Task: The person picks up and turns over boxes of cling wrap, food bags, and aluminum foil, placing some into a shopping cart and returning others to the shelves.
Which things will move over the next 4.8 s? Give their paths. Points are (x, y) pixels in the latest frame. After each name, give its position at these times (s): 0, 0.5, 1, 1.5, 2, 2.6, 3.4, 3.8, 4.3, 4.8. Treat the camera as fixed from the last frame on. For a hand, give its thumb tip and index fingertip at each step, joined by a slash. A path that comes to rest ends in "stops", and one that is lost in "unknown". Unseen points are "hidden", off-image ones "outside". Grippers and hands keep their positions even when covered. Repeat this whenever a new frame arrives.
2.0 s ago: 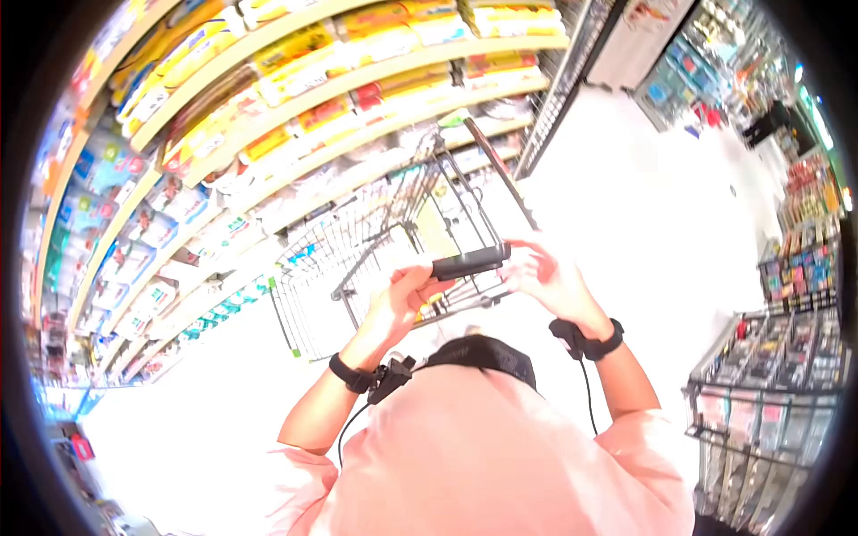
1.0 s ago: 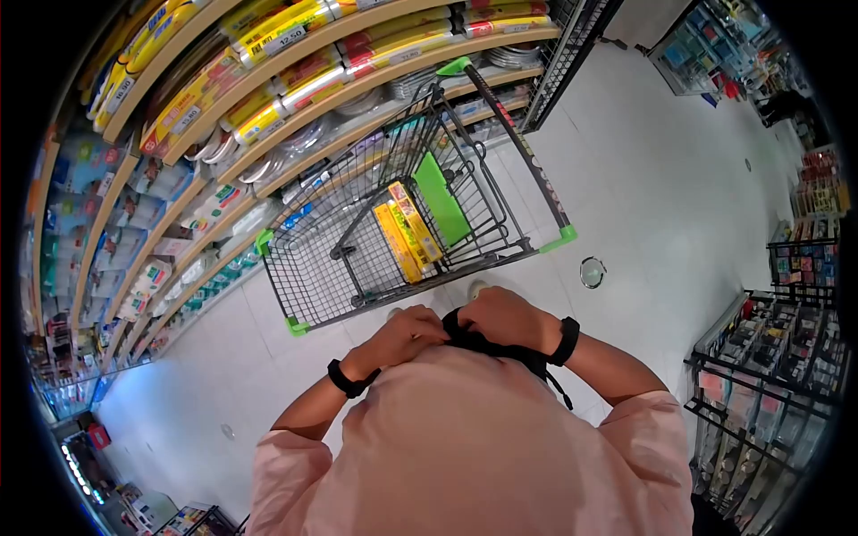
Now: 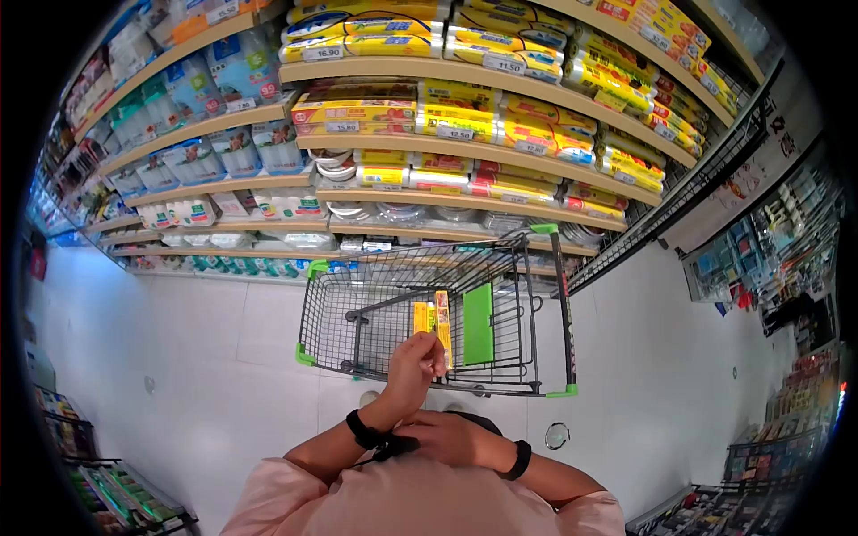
left hand: (430, 335)/(437, 348) (421, 347)/(430, 361) (467, 462)/(496, 448) (486, 466)/(504, 463) (545, 469)/(563, 466) (506, 358)/(526, 346) (373, 323)/(374, 322) (341, 327)/(353, 327) (336, 316)/(341, 319) (418, 319)/(403, 325)
right hand: (419, 451)/(399, 429) (446, 445)/(421, 422) (500, 357)/(494, 359) (517, 378)/(509, 378) (579, 393)/(569, 392) (575, 317)/(572, 307) (397, 301)/(405, 304) (373, 327)/(390, 334) (398, 334)/(410, 322) (438, 366)/(437, 375)

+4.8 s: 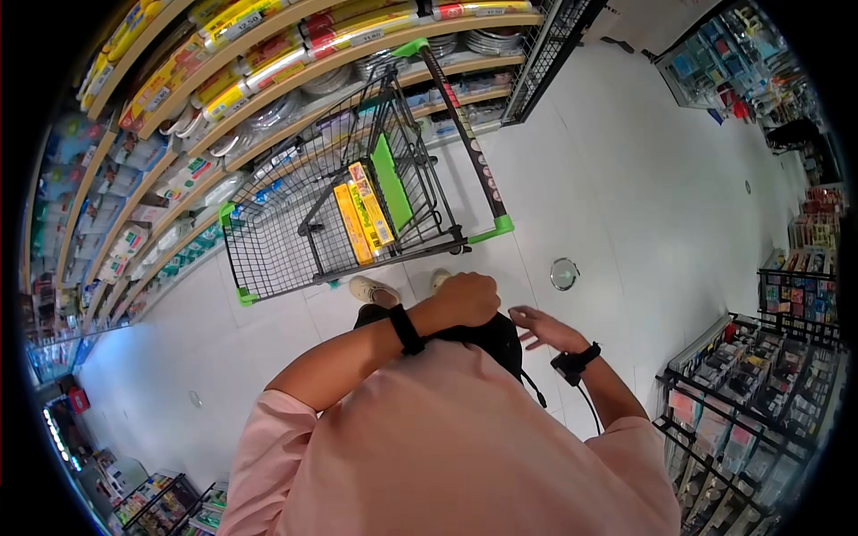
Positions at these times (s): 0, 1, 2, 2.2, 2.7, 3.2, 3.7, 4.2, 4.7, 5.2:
yellow and red cling wrap box with tomato picture: (371, 204) (371, 204) (371, 204) (371, 204) (371, 204) (371, 204) (371, 204) (371, 204) (371, 204) (343, 196)
left hand: (492, 299)/(479, 302) (328, 199)/(330, 225) (167, 227)/(175, 239) (184, 242)/(192, 244) (212, 280)/(226, 266) (214, 295)/(229, 285) (191, 287)/(189, 301) (188, 262)/(191, 270) (192, 241)/(195, 247) (199, 227)/(201, 233)
right hand: (513, 317)/(511, 316) (431, 278)/(430, 265) (183, 322)/(195, 312) (172, 282)/(181, 280) (186, 163)/(185, 170) (191, 197)/(196, 202) (308, 251)/(310, 257) (331, 216)/(337, 221) (344, 209)/(350, 201) (333, 208)/(343, 200)

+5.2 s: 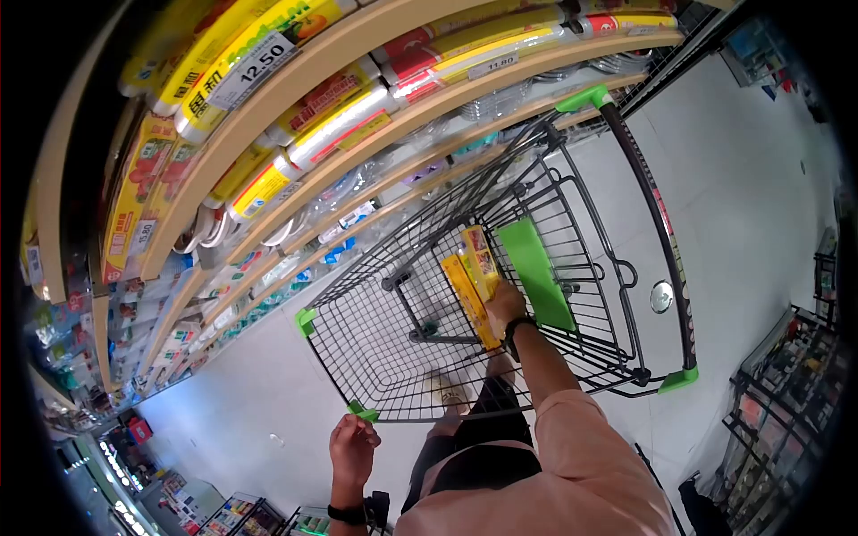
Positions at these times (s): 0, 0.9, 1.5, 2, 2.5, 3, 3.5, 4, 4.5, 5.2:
yellow and red cling wrap box with tomato picture: (485, 272) (359, 442) (313, 462) (328, 468) (402, 432) (379, 438) (313, 485) (303, 495) (289, 484) (326, 459)
left hand: (348, 416)/(357, 426) (279, 444)/(301, 427) (246, 470)/(251, 445) (257, 473)/(243, 435) unknown
right hand: (490, 303)/(499, 289) (350, 458)/(351, 421) (420, 482)/(383, 442) (424, 478)/(419, 446) (435, 471)/(459, 453) (411, 485)/(436, 467) (398, 530)/(401, 502) (421, 533)/(410, 498) (386, 511)/(373, 463) (435, 457)/(420, 396)

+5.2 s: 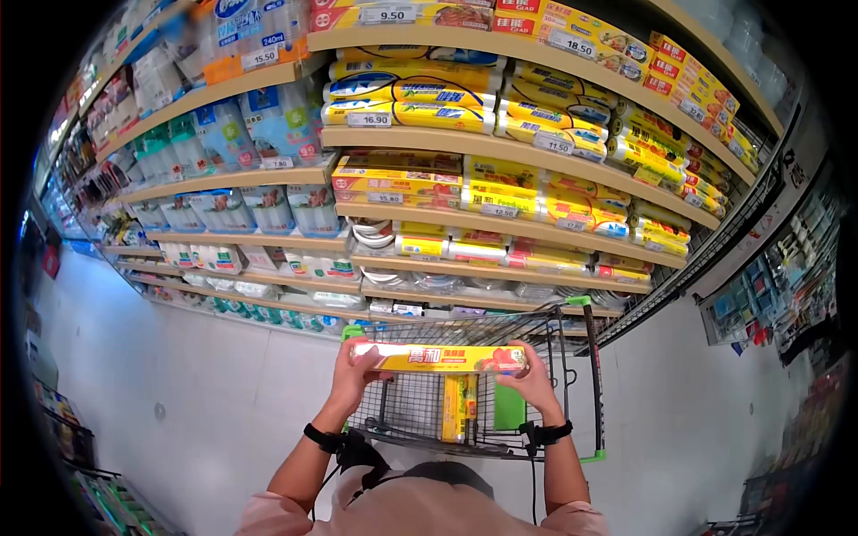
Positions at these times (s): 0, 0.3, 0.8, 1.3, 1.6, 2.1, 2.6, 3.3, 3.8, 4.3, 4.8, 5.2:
yellow and red cling wrap box with tomato picture: (440, 358) (422, 329) (399, 227) (398, 169) (401, 160) (402, 158) (413, 158) (415, 158) (403, 162) stops
left hand: (373, 346)/(370, 341) (348, 316)/(344, 302) (327, 225)/(327, 209) (331, 181)/(328, 159) (341, 170)/(337, 152) (349, 172)/(339, 149) (361, 165)/(357, 159) (365, 160)/(356, 154) (322, 274)/(318, 296) (333, 343)/(328, 352) (332, 383)/(338, 390) (332, 389)/(340, 395)
right hand: (497, 378)/(509, 344) (484, 343)/(501, 317) (449, 241)/(473, 229) (454, 189)/(476, 169) (456, 175)/(471, 159) (447, 169)/(459, 160) (451, 172)/(461, 170) (473, 212)/(482, 199) (461, 393)/(462, 395) (462, 420)/(462, 424) (448, 417)/(458, 415) (444, 412)/(451, 412)

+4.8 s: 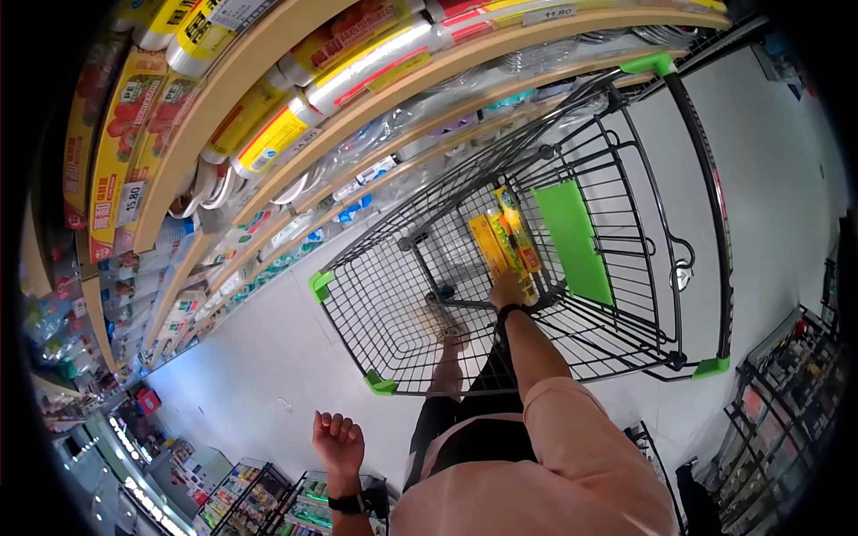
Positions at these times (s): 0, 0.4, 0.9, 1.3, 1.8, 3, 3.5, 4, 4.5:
yellow Glad cling wrap box: (492, 257) (493, 257) (441, 298) (352, 372) (266, 442) (248, 498) (275, 503) (243, 493) (204, 438)
left hand: (315, 412)/(323, 426) (322, 415)/(330, 426) (323, 406)/(328, 409) (312, 400)/(330, 389) (217, 435)/(218, 409) (220, 491)/(209, 470) (229, 498)/(216, 469) (247, 496)/(219, 468) (173, 434)/(170, 410)
right hand: (498, 287)/(510, 275) (491, 275)/(499, 268) (441, 307)/(444, 297) (357, 383)/(367, 358) (309, 462)/(297, 435) (283, 516)/(243, 516) (288, 520)/(260, 493) (239, 513)/(228, 483) (239, 518)/(221, 490)

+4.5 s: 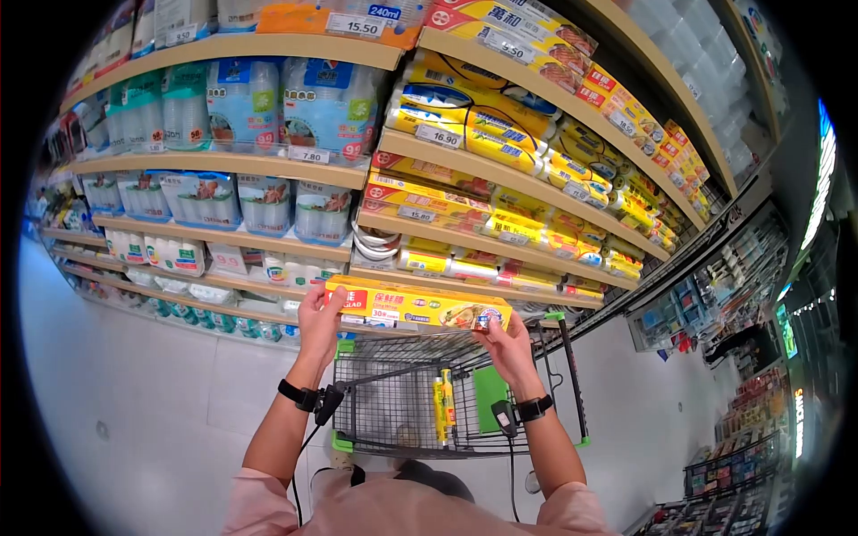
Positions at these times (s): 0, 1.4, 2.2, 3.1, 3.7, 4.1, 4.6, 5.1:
yellow Glad cling wrap box: (418, 307) (439, 200) (441, 187) stops
yellow Food Film roll with green lettering: (440, 410) (440, 410) (440, 410) (440, 410) (440, 410) (428, 406) (455, 392) (483, 352)
left hand: (340, 288)/(338, 279) (395, 194)/(382, 165) (367, 411)/(369, 408) (414, 397)/(415, 395) (425, 403)/(425, 400) (416, 410)/(416, 407) (398, 412)/(399, 408) (420, 378)/(406, 366)
right hand: (493, 319)/(492, 307) (489, 221)/(501, 203) (468, 425)/(467, 424) (447, 415)/(445, 423) (439, 412)/(444, 410) (429, 415)/(438, 411) (448, 392)/(449, 390) (491, 348)/(483, 350)

